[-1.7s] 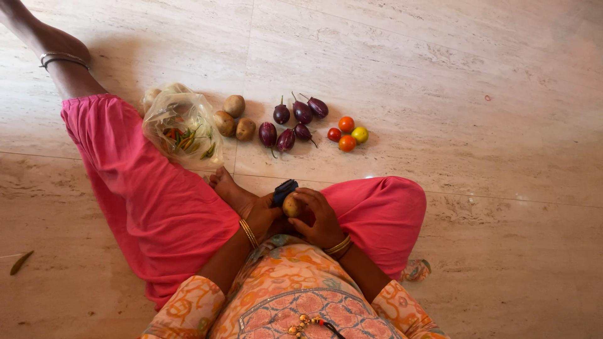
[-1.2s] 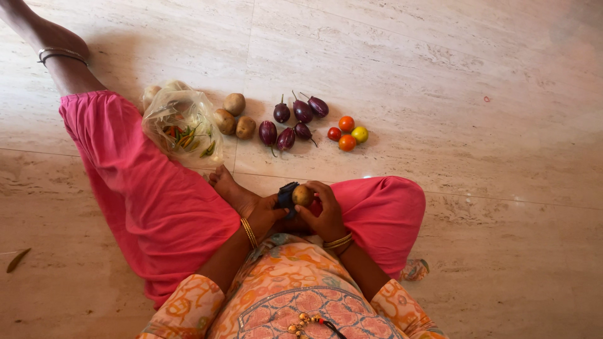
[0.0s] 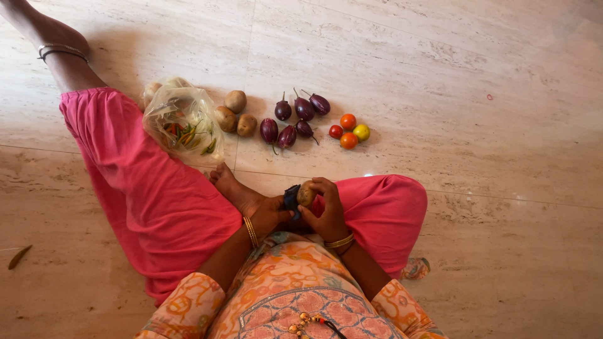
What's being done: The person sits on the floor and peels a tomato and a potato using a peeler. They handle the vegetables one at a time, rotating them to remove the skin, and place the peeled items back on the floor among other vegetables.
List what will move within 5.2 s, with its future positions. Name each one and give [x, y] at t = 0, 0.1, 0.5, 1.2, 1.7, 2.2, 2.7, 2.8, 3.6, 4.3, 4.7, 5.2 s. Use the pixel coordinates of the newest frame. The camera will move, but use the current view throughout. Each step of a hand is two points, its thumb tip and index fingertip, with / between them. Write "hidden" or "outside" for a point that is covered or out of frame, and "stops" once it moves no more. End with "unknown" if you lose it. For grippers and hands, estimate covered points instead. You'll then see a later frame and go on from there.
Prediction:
brown potato: [306, 194] [306, 192] [306, 194] [310, 192] [305, 193] [298, 202] [296, 208] [295, 210] [298, 205] [298, 198] [293, 200] [300, 195]
dark blue peeler: [292, 199] [291, 197] [289, 195] [291, 195] [287, 197] [285, 192] [276, 193] [275, 194] [276, 195] [267, 195] [268, 195] [272, 204]
left hand: [293, 213]/[299, 203] [292, 212]/[298, 202] [288, 210]/[295, 198] [289, 212]/[295, 200] [286, 213]/[293, 202] [286, 211]/[293, 197] [278, 212]/[283, 198] [277, 213]/[282, 197] [279, 215]/[285, 199] [271, 212]/[275, 200] [274, 216]/[281, 201] [277, 218]/[282, 205]
right hand: [300, 207]/[310, 184] [300, 205]/[312, 182] [299, 206]/[311, 185] [300, 203]/[312, 181] [296, 205]/[308, 183] [292, 215]/[302, 190] [290, 223]/[299, 195] [288, 224]/[297, 197] [290, 220]/[302, 193] [289, 212]/[306, 188] [286, 217]/[301, 191] [290, 208]/[307, 185]

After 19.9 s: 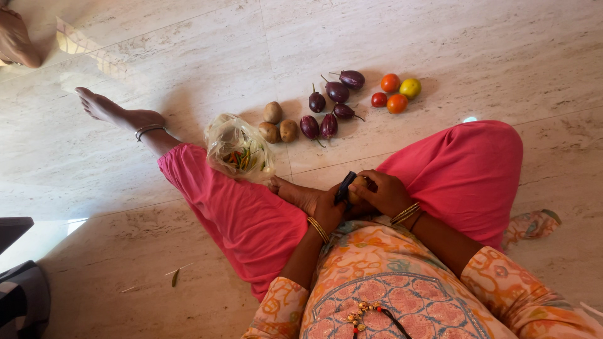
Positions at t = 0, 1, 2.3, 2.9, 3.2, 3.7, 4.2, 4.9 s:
dark blue peeler: [345, 187] [344, 187] [345, 187] [341, 185] [342, 184] [348, 176] stops
left hand: [345, 201]/[347, 183] [345, 200]/[347, 182] [346, 199]/[345, 183] [346, 199]/[346, 182] [346, 199]/[346, 182] [354, 193]/[354, 176] stops
right hand: [352, 189]/[359, 175] [354, 185]/[362, 168] [358, 189]/[360, 165] [354, 196]/[356, 171] [354, 198]/[358, 171] [354, 200]/[356, 169] [354, 194]/[360, 166] [355, 207]/[351, 174]

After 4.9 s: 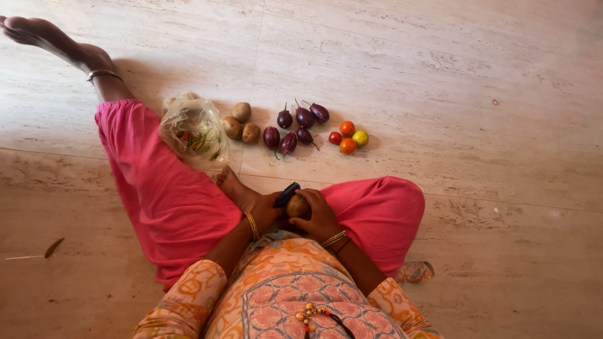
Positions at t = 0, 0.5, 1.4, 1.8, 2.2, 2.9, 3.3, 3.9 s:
brown potato: [297, 206] [293, 205] [294, 204] [306, 205] [300, 195] [302, 200] [309, 195] [307, 196]
right hand: [292, 222]/[299, 190] [288, 222]/[298, 192] [290, 220]/[297, 189] [294, 212]/[303, 186] [291, 207]/[300, 183] [303, 213]/[306, 187] [304, 212]/[311, 183] [305, 212]/[310, 183]

